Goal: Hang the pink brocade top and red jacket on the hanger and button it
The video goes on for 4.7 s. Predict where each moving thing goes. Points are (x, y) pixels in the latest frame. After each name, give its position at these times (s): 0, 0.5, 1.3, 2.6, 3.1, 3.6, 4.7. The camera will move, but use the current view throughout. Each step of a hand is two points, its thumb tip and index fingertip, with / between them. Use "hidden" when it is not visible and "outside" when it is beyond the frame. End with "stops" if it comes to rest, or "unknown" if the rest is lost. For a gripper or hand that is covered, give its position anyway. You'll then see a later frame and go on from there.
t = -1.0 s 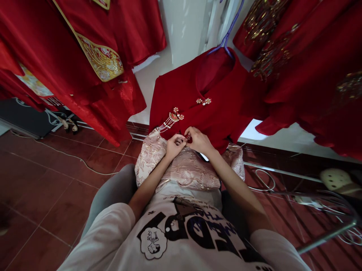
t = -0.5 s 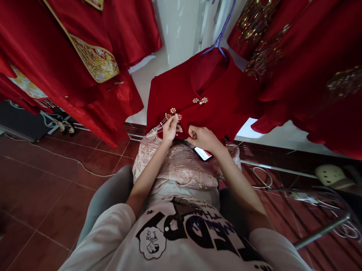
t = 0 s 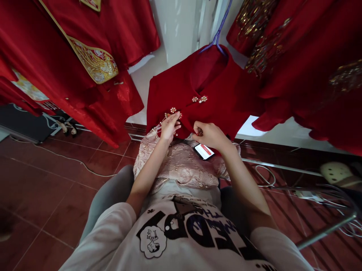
red jacket with beaded clasps: (197, 99) (196, 98) (204, 95) (204, 95) (202, 95) (201, 93) (209, 76)
left hand: (178, 113)/(179, 112) (179, 115)/(180, 113) (205, 102)/(202, 97) (202, 95)/(203, 96) (200, 99)/(205, 96) (189, 106)/(193, 94) (172, 101)/(165, 75)
right hand: (195, 136)/(198, 134) (199, 134)/(201, 133) (257, 118)/(265, 119) (250, 110)/(244, 102) (196, 126)/(190, 116) (194, 123)/(203, 108) (222, 110)/(236, 95)

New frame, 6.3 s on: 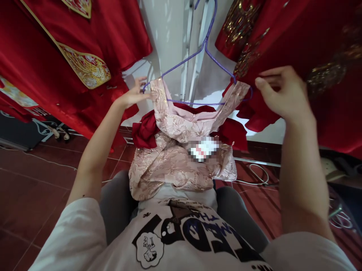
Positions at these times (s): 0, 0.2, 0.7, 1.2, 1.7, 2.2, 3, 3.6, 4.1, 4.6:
pink brocade top: (182, 148) (182, 147) (182, 149) (181, 154) (182, 156) (181, 155) (183, 155) (182, 155) (182, 154) (181, 151)
left hand: (156, 98)/(153, 84) (169, 85)/(166, 82) (149, 84)/(151, 92) (165, 108)/(161, 114) (189, 117)/(187, 118) (183, 118)/(180, 121) (185, 119)/(181, 121) (193, 120)/(191, 121) (161, 94)/(160, 91) (143, 91)/(141, 87)
right hand: (255, 83)/(260, 75) (233, 86)/(233, 75) (250, 91)/(241, 93) unknown

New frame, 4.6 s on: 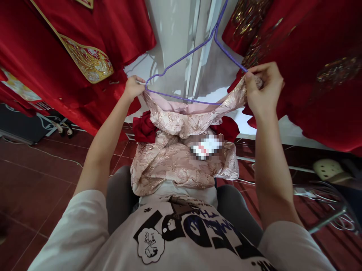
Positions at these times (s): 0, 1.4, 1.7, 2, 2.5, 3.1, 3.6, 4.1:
red jacket with beaded clasps: (145, 127) (145, 127) (145, 127) (145, 127) (144, 113) (173, 95) (169, 92) (174, 91)
left hand: (146, 87)/(144, 82) (160, 69)/(162, 59) (156, 71)/(160, 67) (147, 102)/(147, 102) (136, 81)/(137, 86) (187, 50)/(181, 55) (167, 65)/(169, 69) (171, 60)/(165, 72)
right hand: (248, 77)/(248, 74) (246, 79)/(245, 76) (241, 80)/(241, 79) (241, 81)/(242, 78) (243, 80)/(244, 77) (238, 68)/(241, 79) (199, 105)/(204, 100) unknown

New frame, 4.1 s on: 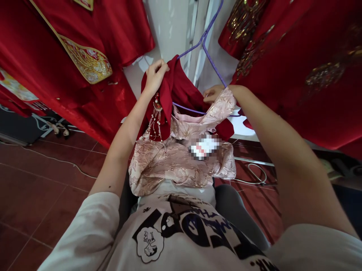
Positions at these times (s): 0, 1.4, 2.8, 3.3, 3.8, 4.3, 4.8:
red jacket with beaded clasps: (173, 92) (196, 89) (193, 97) stops
purple wire hanger: (203, 53) (205, 45) stops
left hand: (169, 62)/(163, 73) (178, 71)/(170, 79) (186, 97)/(189, 100) (193, 102)/(188, 99) (191, 104)/(191, 104) (194, 106)/(193, 106) (193, 107)/(194, 109)

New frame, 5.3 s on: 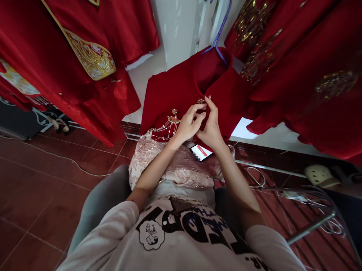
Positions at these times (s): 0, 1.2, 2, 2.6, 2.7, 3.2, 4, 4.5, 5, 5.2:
left hand: (203, 112)/(208, 106) (171, 116)/(172, 114) (172, 117)/(175, 113) (175, 116)/(175, 113) (176, 117)/(176, 114) stops
right hand: (192, 125)/(204, 98) (201, 136)/(197, 122) (183, 126)/(184, 122) (181, 118)/(184, 117) (181, 117)/(184, 116) (181, 118)/(184, 114) (182, 113)/(184, 111) stops

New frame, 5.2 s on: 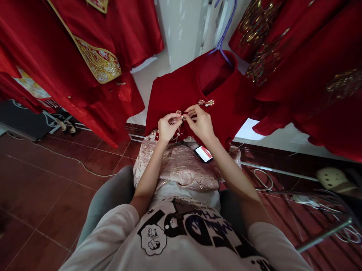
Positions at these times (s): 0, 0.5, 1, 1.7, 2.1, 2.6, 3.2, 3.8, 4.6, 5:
left hand: (181, 119)/(181, 116) (188, 134)/(184, 125) (187, 142)/(179, 126) (188, 140)/(179, 128) (180, 133)/(175, 130) (179, 133)/(175, 131) (182, 134)/(182, 130) stops
right hand: (185, 116)/(186, 114) (196, 131)/(196, 131) (190, 141)/(192, 137) (193, 140)/(195, 137) (195, 140)/(195, 137) (189, 134)/(190, 133) (186, 135)/(188, 133) stops

